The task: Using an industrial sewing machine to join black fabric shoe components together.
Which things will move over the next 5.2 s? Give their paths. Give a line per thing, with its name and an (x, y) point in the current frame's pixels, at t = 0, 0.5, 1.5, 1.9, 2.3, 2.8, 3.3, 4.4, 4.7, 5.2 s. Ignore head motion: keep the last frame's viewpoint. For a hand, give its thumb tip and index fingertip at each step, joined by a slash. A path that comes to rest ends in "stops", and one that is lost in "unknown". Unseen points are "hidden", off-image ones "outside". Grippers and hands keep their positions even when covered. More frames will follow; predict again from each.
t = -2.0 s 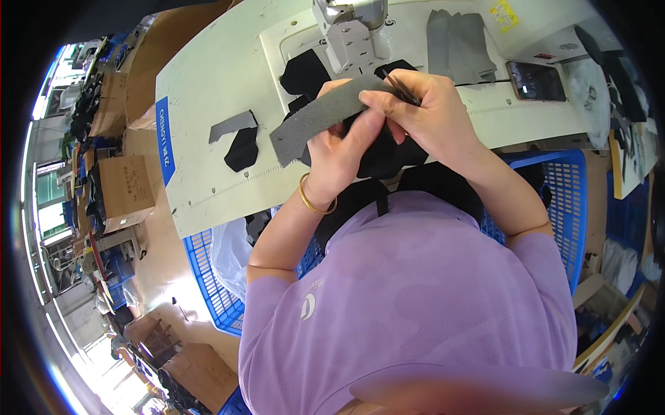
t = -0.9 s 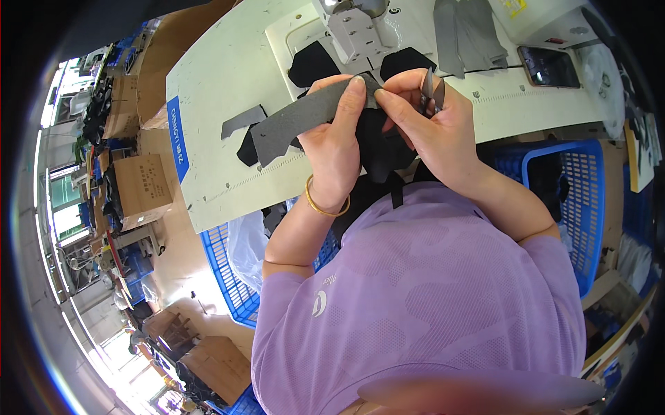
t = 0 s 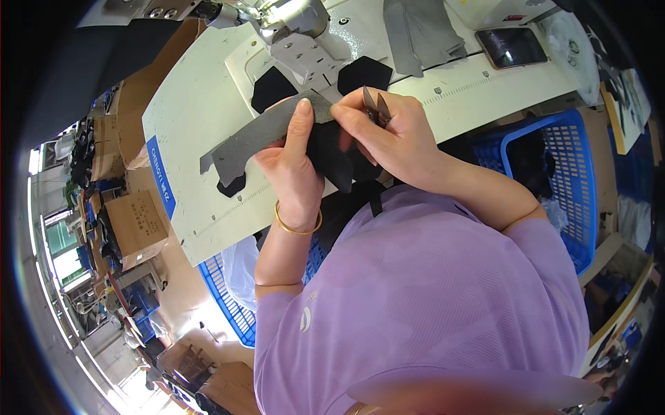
metal thread snips: (376, 109) (382, 112) (329, 14) (317, 17) (334, 16) (318, 20) (341, 41) (344, 69) (331, 84) (335, 94)
gray fabric strip: (265, 130) (270, 121) (209, 46) (202, 43) (204, 42) (201, 36) (210, 27) (196, 37) (192, 39) (199, 114)
black fabric shoe piece: (332, 154) (333, 150) (272, 76) (264, 78) (261, 85) (251, 84) (256, 65) (261, 60) (257, 58) (262, 128)
left hand: (306, 108)/(312, 106) (314, 100)/(315, 98) (260, 24)/(263, 25) (252, 25)/(258, 23) (262, 32)/(272, 34) (255, 34)/(260, 28) (251, 26)/(255, 18) (242, 23)/(246, 17) (228, 26)/(237, 19) (236, 91)/(233, 88)
right hand: (341, 115)/(342, 121) (342, 116)/(348, 121) (289, 28)/(294, 56) (288, 37)/(298, 68) (293, 26)/(294, 54) (283, 37)/(281, 54) (306, 52)/(294, 67) (321, 83)/(321, 102) (334, 81)/(342, 110) (328, 109)/(344, 94)

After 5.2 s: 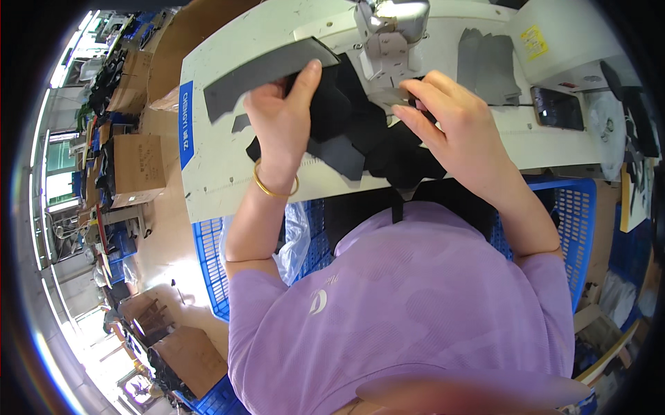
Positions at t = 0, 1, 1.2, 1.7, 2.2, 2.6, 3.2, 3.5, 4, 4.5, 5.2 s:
metal thread snips: (410, 101) (381, 135) (396, 157) (471, 40) (473, 42) (581, 63) (431, 97) (437, 121) (435, 113) (426, 66) (420, 30)
gray fabric strip: hidden hidden hidden (469, 76) (465, 75) (529, 89) (324, 109) (329, 112) (325, 104) (314, 52) (304, 10)
black fabric shoe piece: hidden (334, 70) (332, 67) (346, 72) (354, 124) (375, 123) (389, 136) (390, 149) (390, 147) (374, 103) (359, 63)
left hand: (316, 62)/(311, 59) (343, 103)/(359, 89) (354, 106)/(374, 93) (335, 77)/(342, 69) (345, 90)/(343, 85) (366, 88)/(365, 84) (384, 94)/(381, 86) (378, 91)/(380, 90) (374, 85)/(379, 90) (365, 40)/(367, 48) (363, 10)/(364, 12)
right hand: (401, 112)/(416, 104) (390, 138)/(384, 124) (403, 148)/(395, 137) (472, 48)/(472, 35) (476, 51)/(476, 39) (547, 101)/(539, 71) (402, 96)/(410, 93) (407, 115)/(410, 117) (406, 110)/(411, 113) (395, 63)/(399, 76) (395, 29)/(392, 56)

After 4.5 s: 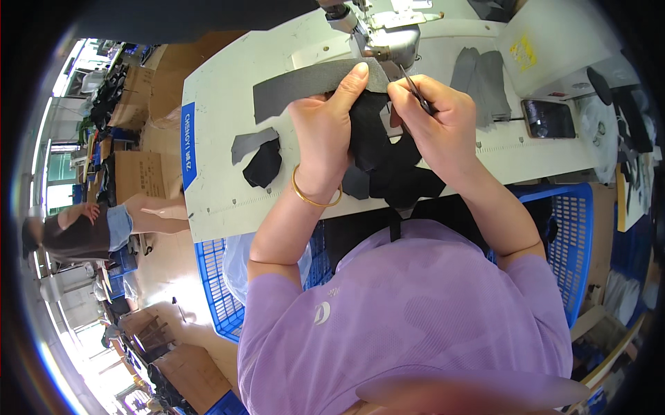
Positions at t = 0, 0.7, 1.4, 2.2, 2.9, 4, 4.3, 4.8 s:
metal thread snips: (417, 92) (410, 56) (422, 50) (404, 56) (405, 62) (410, 118) (374, 122) (369, 116)
gray fabric strip: (312, 81) (301, 39) (303, 34) (307, 23) (309, 21) (275, 96) (306, 131) (313, 137)
black fabric shoe piece: (369, 130) (355, 91) (341, 93) (332, 80) (335, 69) (330, 130) (353, 156) (348, 184)
left hand: (359, 69)/(362, 76) (357, 38)/(358, 40) (358, 48)/(358, 47) (348, 40)/(351, 32) (341, 31)/(345, 19) (319, 78)/(312, 70) (349, 125)/(337, 113) (354, 143)/(354, 131)
right hand: (388, 91)/(392, 103) (387, 57)/(385, 83) (397, 58)/(384, 81) (378, 64)/(367, 78) (382, 71)/(370, 84) (397, 120)/(404, 110) (373, 135)/(393, 129) (372, 126)/(373, 108)

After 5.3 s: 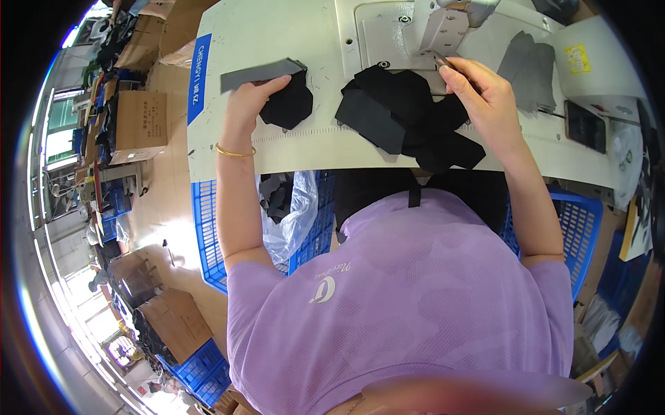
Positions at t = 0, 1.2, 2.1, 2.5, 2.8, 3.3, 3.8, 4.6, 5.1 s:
metal thread snips: (449, 65) (530, 45) (531, 45) (509, 69) (488, 76) (502, 86) (490, 93) (493, 21) (492, 17)
gray fabric strip: (260, 74) hidden (278, 75) stops
gray fabric strip: hidden (507, 68) (512, 68) (404, 99) (383, 82) (365, 71) (366, 68) outside outside
black fabric shoe piece: hidden (337, 85) (396, 89) (423, 107) (435, 111) (427, 114) (431, 116) (417, 44) (409, 32)
left hand: (283, 75)/(280, 77) (334, 55)/(343, 47) (400, 49)/(402, 45) (422, 53)/(418, 46) (419, 73)/(424, 53) (423, 52)/(420, 48) (427, 55)/(424, 52) outside outside
right hand: (444, 75)/(443, 67) (524, 48)/(531, 42) (531, 47)/(531, 39) (479, 70)/(480, 65) (454, 66)/(460, 76) (476, 72)/(466, 72) (458, 84)/(452, 87) (457, 15)/(447, 23) (456, 11)/(450, 23)

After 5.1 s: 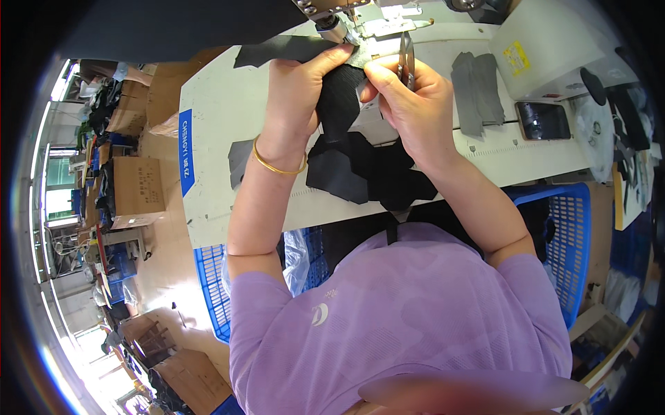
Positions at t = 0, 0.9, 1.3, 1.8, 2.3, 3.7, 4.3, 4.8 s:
metal thread snips: (406, 62) (405, 65) (398, 62) (395, 71) (406, 79) (357, 137) (406, 101) (390, 146)
gray fabric strip: (291, 48) (295, 45) (291, 36) (294, 31) (295, 28) (316, 143) (220, 159) (329, 162)
black fabric shoe piece: (339, 102) (329, 106) (323, 93) (319, 78) (323, 77) (319, 194) (245, 183) (334, 203)
left hand: (345, 47)/(347, 47) (347, 59)/(350, 58) (342, 51)/(345, 50) (320, 42)/(326, 36) (312, 36)/(319, 33) (329, 144)/(344, 157) (235, 149)/(249, 148) (354, 168)/(369, 185)
right hand: (373, 70)/(370, 83) (378, 72)/(366, 84) (372, 70)/(357, 81) (370, 81)/(357, 90) (390, 83)/(369, 92) (356, 134)/(367, 136) (398, 112)/(402, 119) (370, 166)/(366, 158)

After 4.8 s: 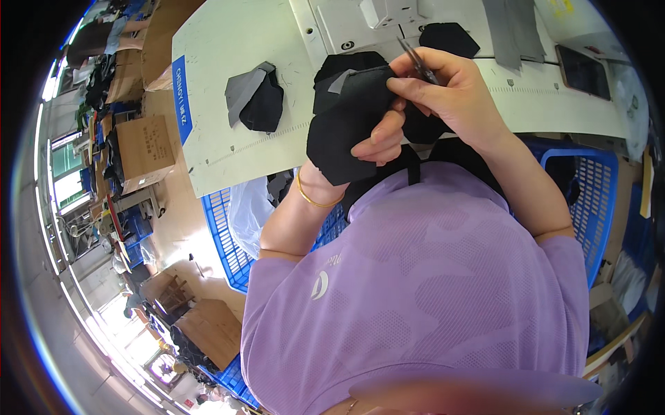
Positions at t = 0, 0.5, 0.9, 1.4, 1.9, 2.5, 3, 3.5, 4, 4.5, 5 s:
metal thread snips: (419, 62) (431, 69) (456, 54) (376, 70) (373, 61) (416, 32) (496, 1) outside (478, 4) (453, 27) (450, 35)
gray fabric strip: (340, 82) (275, 82) (245, 85) (240, 95) stops
black fabric shoe piece: (348, 130) (352, 127) (267, 113) (258, 114) stops
black fabric shoe piece: hidden hidden (353, 100) (361, 99) (365, 97) (367, 68) (376, 71) (391, 67) (374, 69) (407, 102) (411, 94)
gray fabric strip: hidden hidden hidden hidden hidden hidden (506, 44) (485, 31) (512, 21) (425, 80) (320, 70)
left hand: (373, 87)/(392, 108) (373, 84)/(390, 117) (239, 96)/(215, 96) (352, 96)/(326, 83) (341, 89)/(335, 88) (349, 105)/(351, 106) (352, 43)/(350, 47) (376, 43)/(373, 41) (350, 44)/(347, 43) (375, 45)/(371, 32) (378, 35)/(389, 33)
right hand: (393, 85)/(387, 77) (404, 89)/(395, 78) (437, 55)/(434, 53) (377, 75)/(358, 70) (377, 69)/(359, 62) (379, 55)/(376, 45) (487, 3)/outside (492, 1)/outside (527, 2)/outside (406, 31)/(417, 40) (402, 41)/(423, 48)

